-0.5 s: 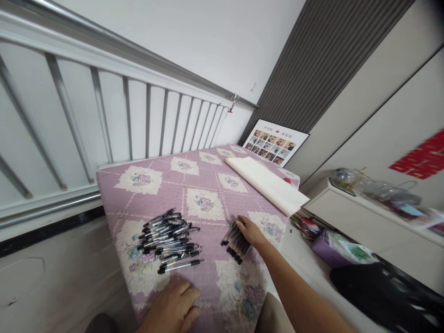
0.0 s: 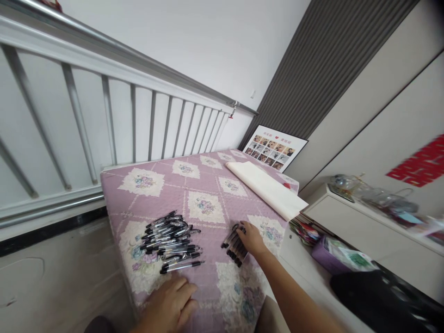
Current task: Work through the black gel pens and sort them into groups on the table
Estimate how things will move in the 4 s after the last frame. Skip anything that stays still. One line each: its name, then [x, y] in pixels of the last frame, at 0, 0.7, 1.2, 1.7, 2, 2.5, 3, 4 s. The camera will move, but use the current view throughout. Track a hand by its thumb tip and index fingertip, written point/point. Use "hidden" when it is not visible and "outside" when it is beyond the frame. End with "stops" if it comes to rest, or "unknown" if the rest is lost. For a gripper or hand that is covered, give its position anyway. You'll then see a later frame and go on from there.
black gel pen: [182, 267] [182, 267] [182, 268] [186, 270] [185, 268] [185, 270] [188, 272] [189, 273]
left hand: [189, 298]/[196, 294] [171, 272]/[176, 271] [172, 270]/[176, 271] [173, 273]/[178, 273] [171, 272]/[177, 273] [172, 273]/[177, 275] [174, 274]/[180, 274] [176, 275]/[185, 275]
right hand: [239, 230]/[237, 223] [218, 245]/[214, 240] [202, 248]/[197, 247] [210, 249]/[210, 252] [213, 266]/[214, 262] [210, 270]/[209, 267] [206, 273]/[208, 273] [206, 274]/[208, 273]

